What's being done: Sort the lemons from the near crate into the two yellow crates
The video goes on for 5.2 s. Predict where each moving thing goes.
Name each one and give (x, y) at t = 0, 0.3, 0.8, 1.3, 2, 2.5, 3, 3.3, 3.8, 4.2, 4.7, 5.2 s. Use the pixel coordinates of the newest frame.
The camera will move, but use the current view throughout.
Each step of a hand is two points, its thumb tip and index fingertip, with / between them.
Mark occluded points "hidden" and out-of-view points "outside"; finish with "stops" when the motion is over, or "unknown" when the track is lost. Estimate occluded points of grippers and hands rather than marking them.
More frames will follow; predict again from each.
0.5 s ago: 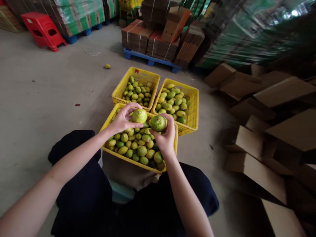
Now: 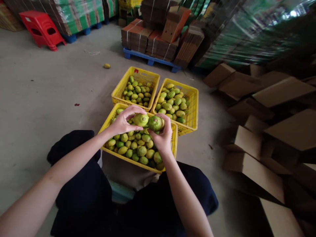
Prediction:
small yellow lemon: (141, 120) (141, 120) (136, 116) (133, 119) (135, 120) (132, 120) (133, 117) (134, 118) (139, 117) (138, 112) (135, 120) (141, 121)
large bumpy green lemon: (156, 123) (154, 124) (153, 127) (153, 127) (155, 128) (155, 129) (156, 128) (157, 124) (155, 121) (154, 119) (157, 127) (164, 126)
left hand: (144, 130)/(145, 116) (143, 131)/(145, 114) (133, 110)/(140, 108) (134, 108)/(140, 110) (134, 113)/(143, 113) (132, 112)/(140, 112) (131, 110)/(140, 112) (132, 111)/(138, 115) (142, 126)/(141, 113) (134, 113)/(136, 105) (134, 110)/(139, 106) (143, 114)/(149, 114)
right hand: (151, 128)/(155, 117) (150, 129)/(154, 118) (157, 118)/(156, 119) (158, 116)/(152, 118) (159, 118)/(153, 119) (158, 118)/(153, 119) (159, 118)/(154, 118) (160, 117)/(155, 119) (151, 125)/(156, 115) (155, 123)/(160, 116) (165, 120)/(161, 113) (172, 120)/(169, 113)

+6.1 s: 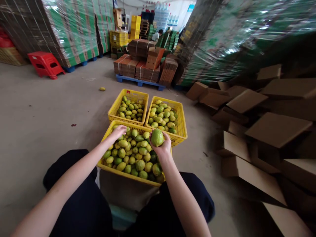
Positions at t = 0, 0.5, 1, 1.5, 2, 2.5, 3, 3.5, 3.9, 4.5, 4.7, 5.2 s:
large bumpy green lemon: (157, 138) (132, 163) hidden hidden hidden hidden hidden hidden hidden hidden hidden hidden
large round green lemon: hidden hidden hidden hidden hidden hidden (127, 136) (125, 125) (130, 124) (139, 132) (139, 130) (140, 127)
small yellow-green lemon: hidden hidden hidden hidden hidden hidden hidden (138, 138) (150, 130) (152, 131) (153, 133) (148, 134)
left hand: (125, 129)/(124, 127) (123, 151)/(124, 148) (121, 151)/(127, 150) (120, 151)/(121, 149) (123, 149)/(124, 145) (124, 155)/(130, 142) (129, 143)/(131, 134) (123, 120)/(128, 123) (136, 130)/(130, 116) (140, 139)/(141, 126) (138, 135)/(140, 126) (140, 128)/(141, 125)
right hand: (161, 132)/(160, 130) (128, 153)/(128, 151) (169, 131)/(169, 134) (148, 151)/(150, 150) (142, 154)/(144, 150) (130, 148)/(133, 147) (141, 150)/(143, 147) (140, 136)/(137, 139) (145, 131)/(149, 127) (146, 135)/(153, 125) (150, 134)/(152, 128) (151, 130)/(149, 128)

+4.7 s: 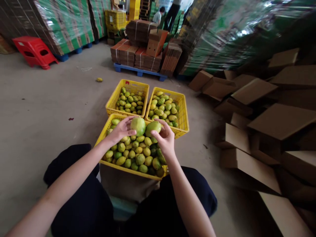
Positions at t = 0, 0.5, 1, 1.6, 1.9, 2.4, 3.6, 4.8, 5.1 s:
large round green lemon: (138, 126) (139, 121) (151, 128) (156, 127) (152, 128) (150, 131) (158, 125) (153, 132) (155, 135)
small yellow-green lemon: (153, 128) (148, 129) (134, 126) (138, 118) (140, 123) (138, 124) (144, 125) (134, 128) (134, 129)
left hand: (137, 131)/(139, 121) (139, 123)/(141, 120) (142, 131)/(143, 121) (142, 125)/(141, 112) (141, 128)/(143, 117) (139, 131)/(144, 118) (145, 131)/(144, 117) (132, 122)/(136, 123) (132, 123)/(138, 122)
right hand: (150, 130)/(152, 123) (151, 125)/(150, 122) (146, 131)/(143, 126) (143, 133)/(153, 121) (144, 132)/(151, 121) (142, 136)/(148, 126) (152, 129)/(160, 120) (156, 125)/(153, 124) (157, 123)/(154, 126)

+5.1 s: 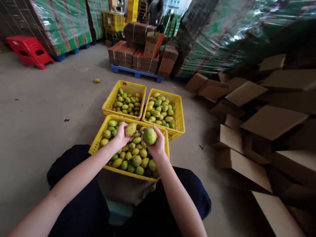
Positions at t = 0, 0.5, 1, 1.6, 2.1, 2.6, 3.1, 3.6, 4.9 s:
large round green lemon: (150, 136) (153, 134) (154, 133) (154, 132) (150, 132) (155, 134) (155, 144) (154, 132) (138, 142)
small yellow-green lemon: (130, 130) (134, 127) (135, 126) (134, 124) (135, 127) (132, 129) (133, 139) (131, 126) hidden
left hand: (128, 124)/(134, 123) (134, 120)/(137, 122) (132, 122)/(138, 121) (134, 120)/(135, 121) (135, 120)/(141, 126) (135, 118)/(137, 124) (138, 130)/(137, 137) (129, 120)/(135, 120) (117, 163)/(119, 160)
right hand: (153, 124)/(149, 127) (155, 124)/(150, 127) (157, 126)/(151, 126) (158, 125)/(154, 126) (155, 122)/(147, 126) (159, 126)/(154, 126) (162, 136)/(152, 137) (159, 126)/(153, 124) (134, 139)/(135, 137)

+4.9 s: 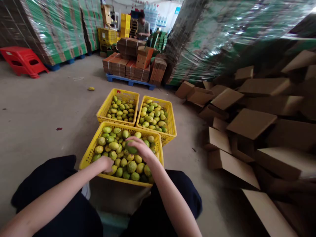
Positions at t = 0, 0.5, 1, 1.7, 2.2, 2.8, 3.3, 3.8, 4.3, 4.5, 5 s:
large round green lemon: (131, 147) (160, 121) hidden hidden hidden hidden hidden hidden hidden hidden hidden
smooth yellow lemon: (151, 139) (151, 139) (151, 139) (140, 136) (153, 137) (150, 131) (149, 129) (140, 134) (142, 133) (142, 133) (137, 133)
large bumpy yellow-green lemon: hidden hidden hidden hidden hidden hidden (119, 123) (117, 130) (125, 132) (125, 132) (130, 141)
left hand: (112, 170)/(113, 167) (112, 163)/(112, 160) (114, 175)/(113, 174) (123, 146)/(122, 141) (122, 137)/(122, 138) (117, 162)/(117, 155) (116, 115)/(125, 120) (118, 117)/(123, 123) (127, 119)/(129, 125) (126, 118)/(127, 125) (131, 129)/(133, 133)
right hand: (128, 144)/(129, 142) (161, 124)/(170, 121) (151, 135)/(154, 133) (141, 135)/(144, 133) (154, 125)/(150, 129) (153, 131)/(151, 128) (148, 130)/(150, 129) (139, 139)/(143, 130) (139, 138)/(144, 129) (138, 137)/(144, 128) (128, 138)/(133, 129)

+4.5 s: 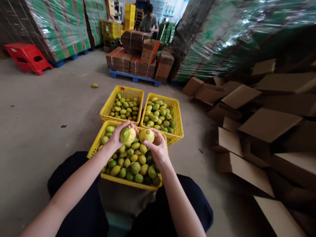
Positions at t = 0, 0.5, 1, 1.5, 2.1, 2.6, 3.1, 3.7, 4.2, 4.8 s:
smooth yellow lemon: (147, 136) (141, 136) (135, 137) (130, 138) (130, 136) (130, 134) (129, 134) (130, 142) (127, 133) (127, 137)
large bumpy yellow-green lemon: (128, 135) (134, 143) (146, 140) (142, 143) (146, 138) (148, 139) (149, 140) (147, 148) (147, 141) (148, 144)
left hand: (130, 120)/(131, 128) (134, 131)/(137, 135) unknown
right hand: (143, 141)/(149, 131) (131, 141)/(137, 131) (134, 143)/(143, 134) (135, 146)/(139, 136) (145, 135)/(147, 131) (152, 131)/(148, 130) (153, 133)/(147, 131) (151, 139)/(144, 138) (152, 130)/(148, 133) (153, 131)/(146, 134)

